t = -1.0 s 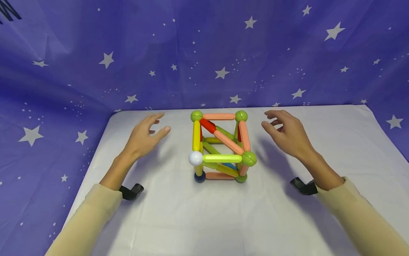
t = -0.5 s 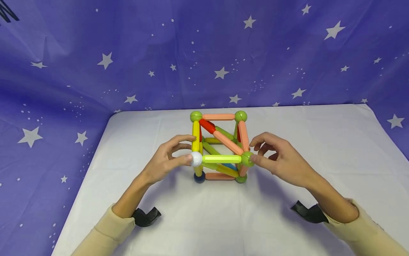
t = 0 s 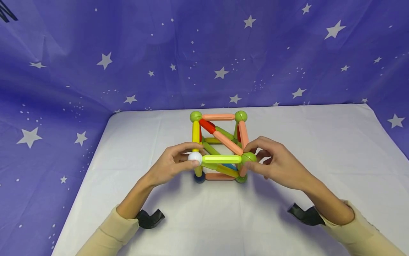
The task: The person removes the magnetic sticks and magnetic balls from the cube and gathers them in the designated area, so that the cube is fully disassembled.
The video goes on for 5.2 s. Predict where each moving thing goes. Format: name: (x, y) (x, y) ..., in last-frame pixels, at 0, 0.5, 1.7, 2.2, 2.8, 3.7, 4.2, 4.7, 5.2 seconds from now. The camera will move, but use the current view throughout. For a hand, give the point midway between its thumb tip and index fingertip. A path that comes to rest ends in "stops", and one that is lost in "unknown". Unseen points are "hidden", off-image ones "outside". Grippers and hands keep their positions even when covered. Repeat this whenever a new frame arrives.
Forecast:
green magnetic ball: (249, 159) (249, 159) (248, 160) (250, 160) (251, 160) (266, 154) (269, 151) (273, 145) (274, 142)
right hand: (244, 162) (246, 161) (243, 165) (243, 167) (244, 163) (258, 155) (263, 152) (269, 145) (272, 142)

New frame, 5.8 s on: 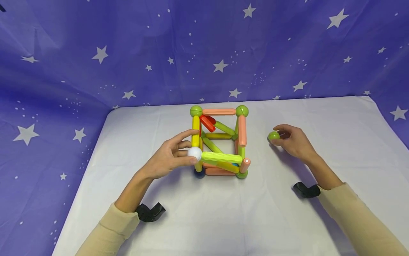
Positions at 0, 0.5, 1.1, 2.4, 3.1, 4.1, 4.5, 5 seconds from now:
long pink magnetic stick: (242, 131) (242, 131) (242, 131) (277, 169) (283, 197) stops
long pink magnetic stick: (245, 165) (245, 165) (245, 165) (245, 165) (245, 165) (245, 165) (246, 161) (260, 165)
right hand: (273, 135) (266, 125) (238, 123) (271, 160) (274, 189) (244, 167) (242, 167) (256, 167)

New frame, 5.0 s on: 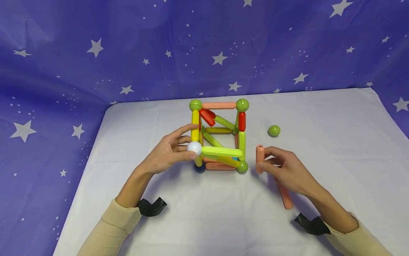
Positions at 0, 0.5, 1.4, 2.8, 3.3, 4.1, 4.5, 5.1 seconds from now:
long pink magnetic stick: (260, 159) (282, 176) (291, 191) stops
long lime magnetic stick: (222, 151) (222, 151) (222, 151) (222, 151) (230, 149) (262, 161) (281, 173) (300, 184)
right hand: (256, 162) (277, 169) (286, 182) (224, 154) (227, 152) (258, 158) (273, 169) (292, 178)

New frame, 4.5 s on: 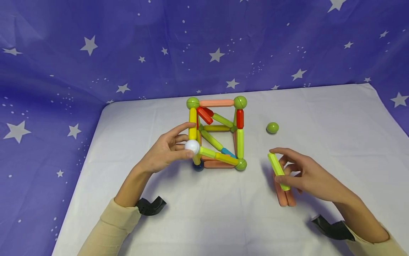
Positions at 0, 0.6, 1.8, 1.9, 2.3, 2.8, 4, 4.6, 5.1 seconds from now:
long lime magnetic stick: (279, 171) (298, 182) (294, 185) stops
short red magnetic stick: (240, 119) (240, 119) (240, 119) (240, 119) (240, 119) (240, 119) (248, 116) (261, 130) (272, 144)
right hand: (271, 167) (291, 175) (284, 155) (275, 148) (242, 119) (237, 120) (242, 114) (257, 129) (268, 143)

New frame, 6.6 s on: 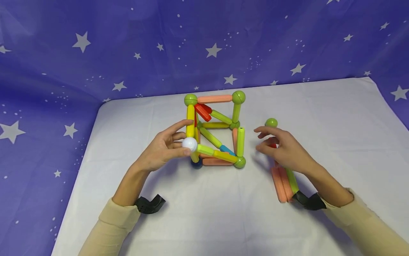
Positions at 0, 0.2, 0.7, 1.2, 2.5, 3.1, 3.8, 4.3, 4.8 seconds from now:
long lime magnetic stick: (240, 142) (240, 142) (239, 142) (237, 142) (261, 153) (287, 169) (303, 181) (301, 181) (292, 172)
right hand: (255, 139) (244, 135) (236, 140) (234, 139) (259, 148) (283, 164) (297, 175) (296, 173) (290, 166)

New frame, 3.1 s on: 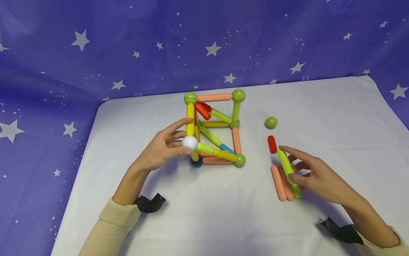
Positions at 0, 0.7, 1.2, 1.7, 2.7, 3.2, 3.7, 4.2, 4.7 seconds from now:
long lime magnetic stick: (287, 167) (303, 179) (301, 179) (293, 169) stops
short lime magnetic stick: (205, 149) (205, 149) (205, 149) (205, 149) (205, 147) (205, 148) (207, 144) (215, 142) (246, 142)
right hand: (282, 163) (297, 174) (296, 171) (290, 164) (206, 150) (198, 151) (199, 146) (209, 143) (241, 140)

